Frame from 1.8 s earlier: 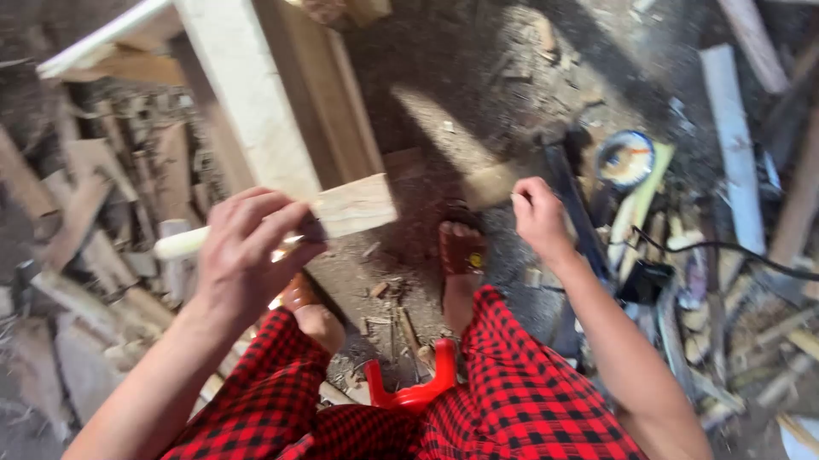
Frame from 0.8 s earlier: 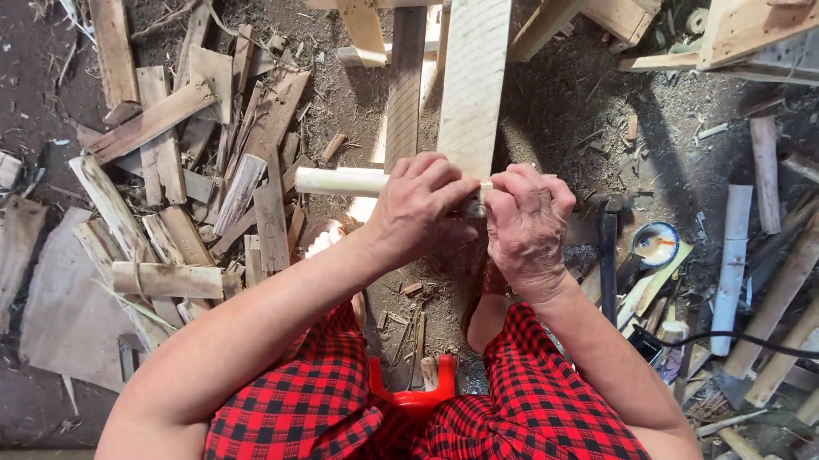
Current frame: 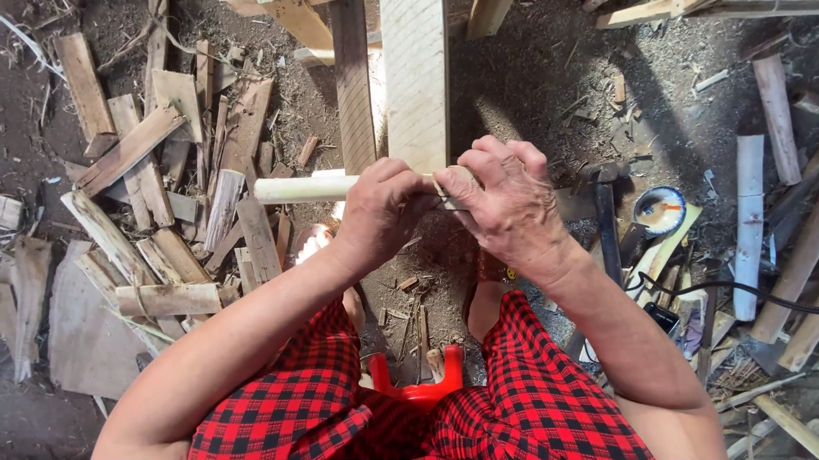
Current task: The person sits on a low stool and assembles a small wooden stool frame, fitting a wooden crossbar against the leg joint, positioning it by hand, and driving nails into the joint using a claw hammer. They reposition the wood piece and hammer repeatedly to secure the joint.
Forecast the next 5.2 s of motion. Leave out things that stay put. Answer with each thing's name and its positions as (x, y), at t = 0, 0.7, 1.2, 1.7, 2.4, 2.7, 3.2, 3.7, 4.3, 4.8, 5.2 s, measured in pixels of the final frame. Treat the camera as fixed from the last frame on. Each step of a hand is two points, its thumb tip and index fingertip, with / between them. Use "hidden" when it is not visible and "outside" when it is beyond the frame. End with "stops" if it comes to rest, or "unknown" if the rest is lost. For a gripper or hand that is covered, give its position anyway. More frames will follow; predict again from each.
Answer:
wooden crossbar with one rounded end: (389, 188) (386, 190) (388, 191) (388, 189) (397, 187) (402, 187) (406, 191) (387, 189) (382, 189) (373, 188) (379, 190)
left hand: (436, 195)/(429, 197) (416, 201)/(412, 205) (412, 200)/(409, 207) (441, 210)/(439, 209) (449, 210)/(449, 210) (446, 207)/(446, 209) (446, 203)/(447, 210) (436, 199)/(438, 206) (434, 197)/(436, 194) (429, 191)/(435, 183) (438, 193)/(441, 194)
right hand: (451, 209)/(440, 172) (446, 193)/(436, 174) (444, 193)/(435, 178) (441, 195)/(434, 175) (557, 170)/(544, 149) (561, 173)/(552, 149) (473, 212)/(478, 177) (439, 196)/(440, 199) (450, 194)/(442, 185) (448, 195)/(439, 184) (457, 206)/(439, 151)

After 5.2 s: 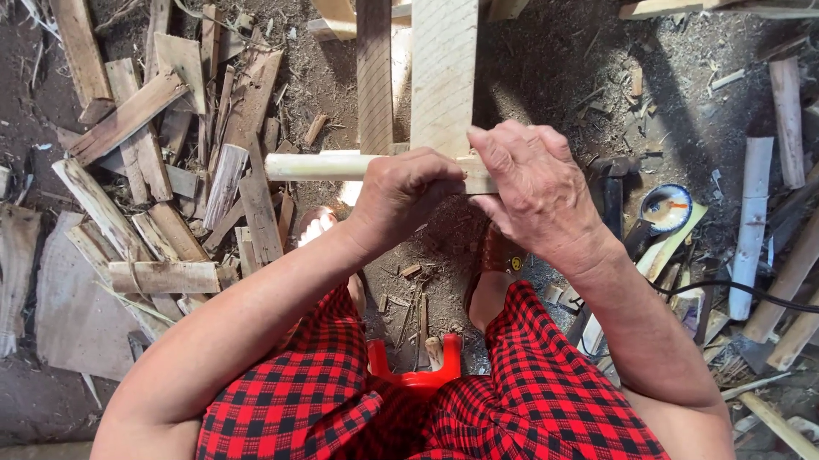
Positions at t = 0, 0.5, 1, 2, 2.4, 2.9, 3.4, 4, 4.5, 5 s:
wooden crossbar with one rounded end: (399, 171) (403, 171) (410, 172) (410, 174) (412, 175) (416, 172) (427, 177) (404, 175) stops
claw hammer: (614, 210) (614, 210) (614, 210) (614, 210) (614, 210) (614, 210) (614, 210) (599, 253) (521, 235) (528, 244)
left hand: (460, 177)/(464, 178) (461, 183)/(458, 181) (457, 178)/(467, 177) (461, 189)/(463, 187) (465, 184)/(463, 184) (460, 184)/(463, 185) (462, 180)/(459, 187) (459, 181)/(454, 188) (460, 179)/(449, 189) (459, 176)/(447, 190)
right hand: (477, 192)/(466, 132) (476, 185)/(483, 144) (476, 179)/(487, 148) (477, 188)/(488, 146) (479, 186)/(488, 148) (723, 206)/(765, 160) (596, 220)/(623, 199) (576, 270)/(589, 246) (516, 257)/(512, 202) (511, 273)/(516, 217)

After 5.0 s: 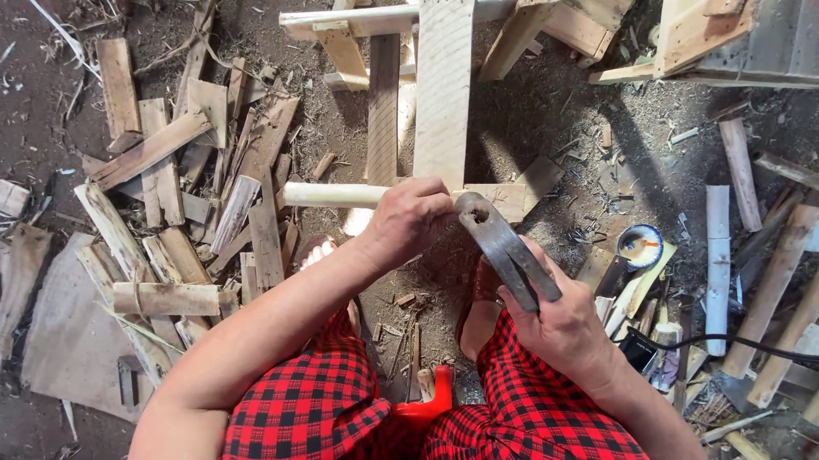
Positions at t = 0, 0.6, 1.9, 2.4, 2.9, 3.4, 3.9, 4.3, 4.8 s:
claw hammer: (514, 259) (528, 251) (506, 235) (516, 240) (519, 228) (499, 237) (504, 236) (502, 250) (610, 232)
left hand: (455, 205)/(445, 217) (457, 206)/(448, 215) (456, 231)/(453, 199) (457, 232)/(454, 199) (458, 230)/(455, 199) (456, 231)/(456, 198) (456, 233)/(457, 201) (451, 234)/(453, 199) (448, 221)/(441, 221)
right hand: (501, 285)/(505, 236) (508, 290)/(518, 245) (503, 269)/(504, 218) (516, 280)/(518, 224) (516, 263)/(510, 209) (501, 277)/(502, 220) (508, 276)/(511, 225) (508, 287)/(503, 227) (581, 253)/(622, 215)

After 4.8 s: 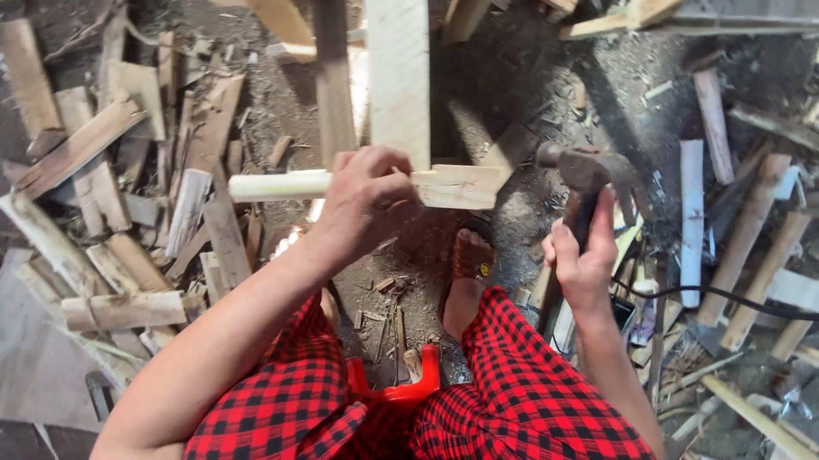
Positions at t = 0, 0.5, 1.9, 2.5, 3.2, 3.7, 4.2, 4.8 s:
claw hammer: (589, 202) (604, 243) stops
left hand: (417, 206)/(409, 207) (422, 207)/(415, 204) (422, 197)/(427, 169) (425, 187)/(432, 187) (428, 193)/(428, 194) (429, 189)/(426, 196) (434, 194)/(428, 190) (433, 195)/(430, 188)
right hand: (560, 226)/(601, 183) (528, 223)/(528, 200) (448, 194)/(437, 177) (456, 190)/(447, 172) (455, 198)/(440, 165) (457, 203)/(438, 165) (466, 179)/(445, 168) (454, 187)/(438, 179)

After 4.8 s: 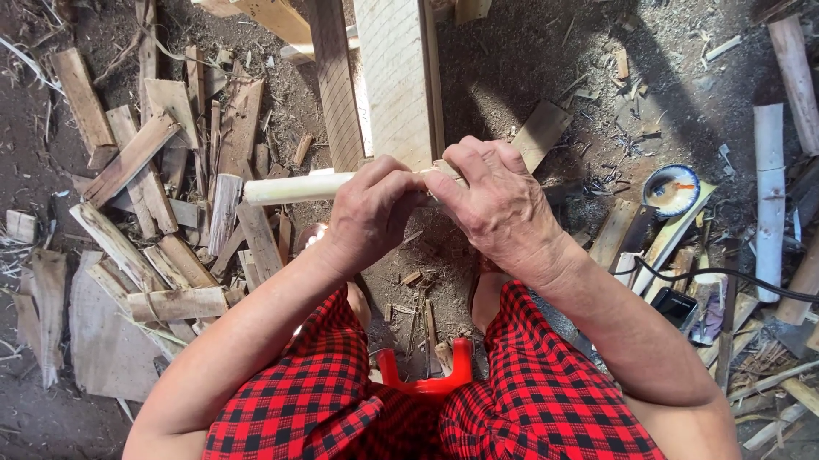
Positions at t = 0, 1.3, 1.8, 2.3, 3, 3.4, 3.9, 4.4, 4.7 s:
claw hammer: (637, 233) (579, 229) (490, 226) (507, 230) (487, 233) (490, 241) (476, 228) (510, 225) (479, 239)
left hand: (427, 192)/(426, 184) (427, 188)/(424, 193) (427, 187)/(419, 198) (424, 182)/(415, 198) (421, 187)/(415, 197) (422, 184)/(417, 196) (419, 182)/(417, 196) (425, 184)/(422, 180) (425, 188)/(424, 178)
right hand: (452, 182)/(433, 175) (567, 244)/(581, 220) (483, 263)/(486, 216) (491, 274)/(501, 229) (487, 269)/(484, 217) (484, 282)/(488, 218) (481, 259)/(476, 220) (509, 272)/(512, 227) (488, 262)/(484, 209)

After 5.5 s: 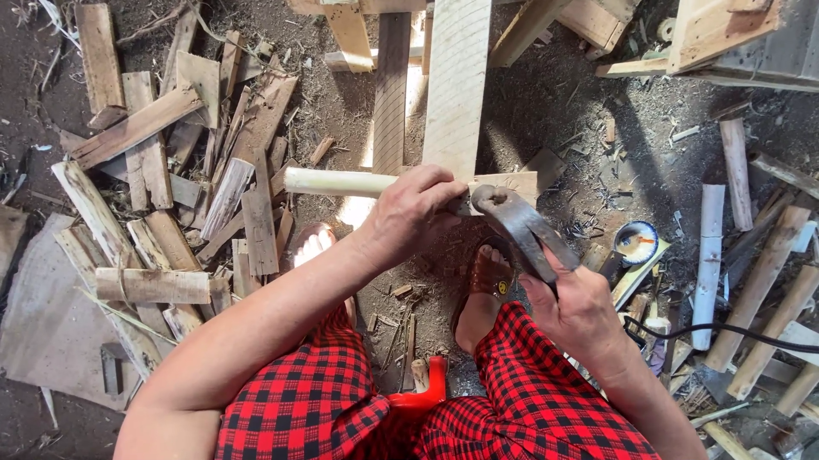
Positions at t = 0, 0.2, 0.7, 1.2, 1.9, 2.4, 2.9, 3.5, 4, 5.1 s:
claw hammer: (530, 243) (528, 242) (529, 241) (522, 230) (531, 230) (513, 230) (524, 229) (506, 240) (510, 225) (539, 235)
left hand: (457, 215)/(464, 188) (456, 217)/(463, 189) (454, 216)/(463, 185) (455, 216)/(460, 188) (453, 211)/(456, 191) (452, 214)/(455, 188) stops
right hand: (524, 276)/(526, 232) (527, 281)/(528, 241) (527, 283)/(534, 238) (517, 261)/(524, 210) (530, 271)/(536, 223) (518, 263)/(515, 211) (523, 267)/(525, 212) (512, 279)/(509, 220) (519, 261)/(516, 208) (529, 286)/(540, 246)

